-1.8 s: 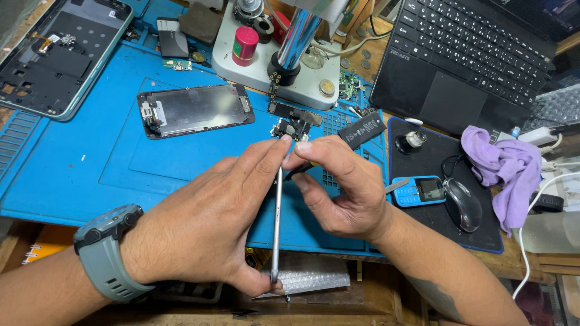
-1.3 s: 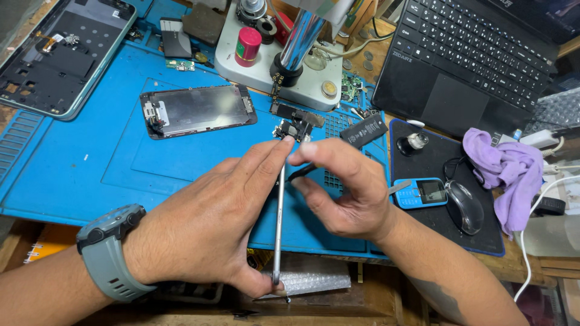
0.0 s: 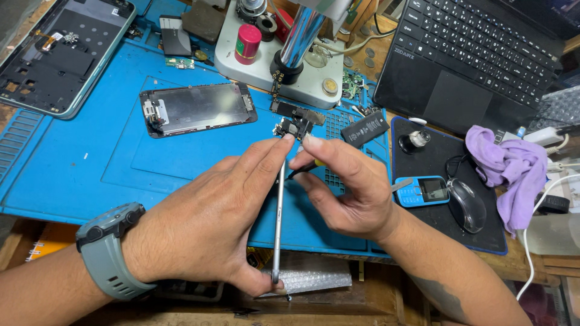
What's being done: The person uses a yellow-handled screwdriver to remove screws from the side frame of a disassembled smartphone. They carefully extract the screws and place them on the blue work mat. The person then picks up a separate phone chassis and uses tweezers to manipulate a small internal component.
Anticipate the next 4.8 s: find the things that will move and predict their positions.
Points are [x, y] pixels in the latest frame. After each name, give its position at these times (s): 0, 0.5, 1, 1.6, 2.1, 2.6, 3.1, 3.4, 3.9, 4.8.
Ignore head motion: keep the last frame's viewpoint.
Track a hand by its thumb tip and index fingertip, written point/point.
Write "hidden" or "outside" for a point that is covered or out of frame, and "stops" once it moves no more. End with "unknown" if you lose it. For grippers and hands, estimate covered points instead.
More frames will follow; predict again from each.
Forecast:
black screwdriver with yellow cap: [306, 168] [326, 156] [346, 114] [345, 116] [344, 120] [364, 155] [339, 185] [341, 176] [328, 181] [332, 177]
left hand: [273, 286]/[286, 138] [271, 288]/[285, 136] [272, 288]/[285, 137] [271, 286]/[286, 138] [275, 289]/[287, 136] [267, 284]/[283, 129] [273, 283]/[283, 125] [271, 278]/[281, 122] [270, 278]/[280, 130] [273, 282]/[280, 130]
right hand: [302, 178]/[308, 138] [313, 171]/[352, 108] [346, 116]/[344, 105] [344, 117]/[343, 108] [347, 119]/[342, 113] [358, 157]/[352, 144] [344, 185]/[331, 168] [338, 181]/[336, 172] [326, 187]/[322, 181] [335, 180]/[329, 174]

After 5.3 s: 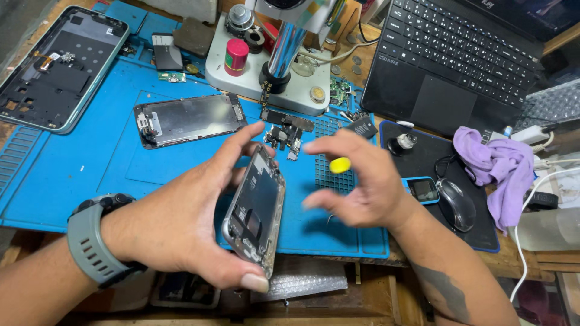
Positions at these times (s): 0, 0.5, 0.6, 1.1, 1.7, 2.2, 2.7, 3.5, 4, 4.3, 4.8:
silver phone chassis: [256, 210] [260, 221] [263, 209] [254, 163] [252, 167] [257, 185] [259, 188] [259, 187] [250, 174] [251, 179] [250, 182]
black screwdriver with yellow cap: [337, 166] [300, 179] [309, 171] [318, 157] [337, 154] [323, 190] [308, 223] [312, 210] [290, 168] [281, 173] [277, 174]
left hand: [255, 286]/[258, 123] [240, 312]/[281, 138] [258, 309]/[286, 137] [276, 213]/[266, 129] [252, 164]/[242, 89] [267, 185]/[263, 117] [267, 188]/[247, 119] [277, 254]/[260, 113] [264, 252]/[249, 94] [263, 255]/[250, 108] [263, 257]/[251, 108]
right hand: [308, 205]/[313, 147] [288, 220]/[279, 159] [290, 212]/[285, 143] [294, 224]/[293, 130] [328, 156]/[320, 147] [312, 195]/[318, 179] [284, 233]/[292, 215] [289, 218]/[299, 201] [284, 179]/[294, 143] [277, 184]/[284, 146] [271, 186]/[278, 145]

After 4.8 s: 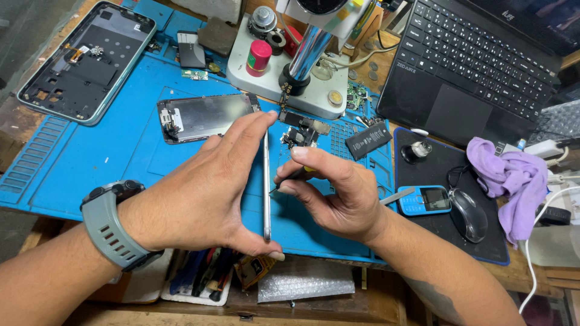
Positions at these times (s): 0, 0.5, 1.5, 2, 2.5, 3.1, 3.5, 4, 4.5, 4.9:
black screwdriver with yellow cap: [294, 177] [292, 176] [281, 180] [280, 180] [282, 179] [281, 182] [278, 187] [282, 185] stops
right hand: [287, 188]/[296, 149] [283, 189]/[294, 152] [273, 189]/[272, 165] [279, 193]/[273, 161] [283, 186]/[278, 159] [272, 195]/[276, 163] [272, 204]/[279, 170] [271, 187]/[272, 162] [284, 190]/[278, 168] [290, 191]/[283, 166]

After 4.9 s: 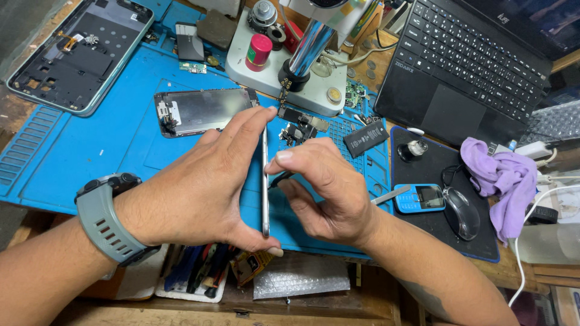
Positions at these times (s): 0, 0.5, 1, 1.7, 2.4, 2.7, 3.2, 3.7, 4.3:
black screwdriver with yellow cap: [284, 176] [287, 173] [287, 174] [287, 173] [285, 174] [286, 174] [319, 146] [339, 119] [339, 124]
right hand: [291, 186]/[286, 161] [280, 182]/[283, 150] [280, 182]/[287, 151] [283, 183]/[288, 147] [280, 184]/[285, 152] [288, 185]/[293, 148] [316, 157]/[347, 105] [345, 113]/[349, 105] [340, 120]/[346, 118]

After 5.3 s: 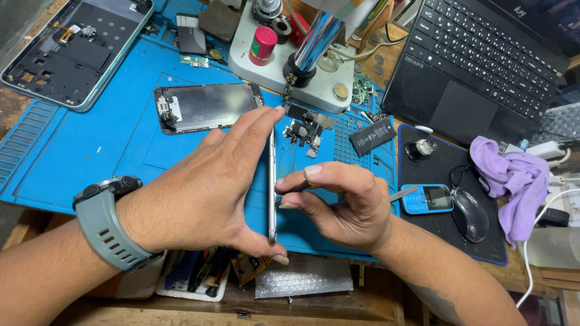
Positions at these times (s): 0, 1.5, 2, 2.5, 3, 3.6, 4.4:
black screwdriver with yellow cap: [300, 187] [295, 195] [287, 197] [285, 201] [287, 197] [290, 201] [286, 204]
right hand: [291, 199]/[315, 171] [281, 209]/[308, 181] [276, 213]/[294, 189] [285, 204]/[296, 189] [279, 210]/[291, 188] [278, 214]/[295, 190] [277, 219]/[288, 191]

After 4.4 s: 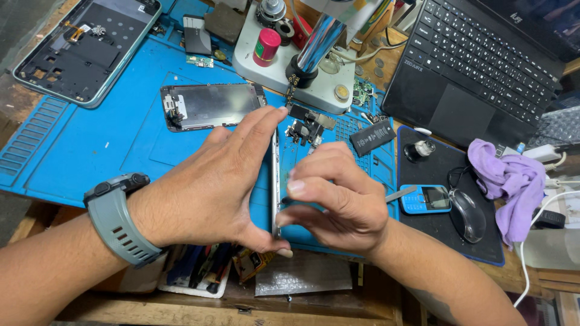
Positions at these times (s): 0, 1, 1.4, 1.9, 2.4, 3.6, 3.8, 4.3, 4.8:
black screwdriver with yellow cap: [288, 200] [282, 202] [283, 199] [283, 203] [288, 198] [292, 187] [296, 184] [349, 130] [354, 119]
right hand: [278, 215]/[291, 187] [288, 206]/[288, 191] [289, 203]/[288, 188] [286, 206]/[288, 190] [294, 203]/[294, 182] [295, 199]/[298, 163] [293, 199]/[301, 155] [346, 139]/[349, 117] [354, 120]/[357, 108]

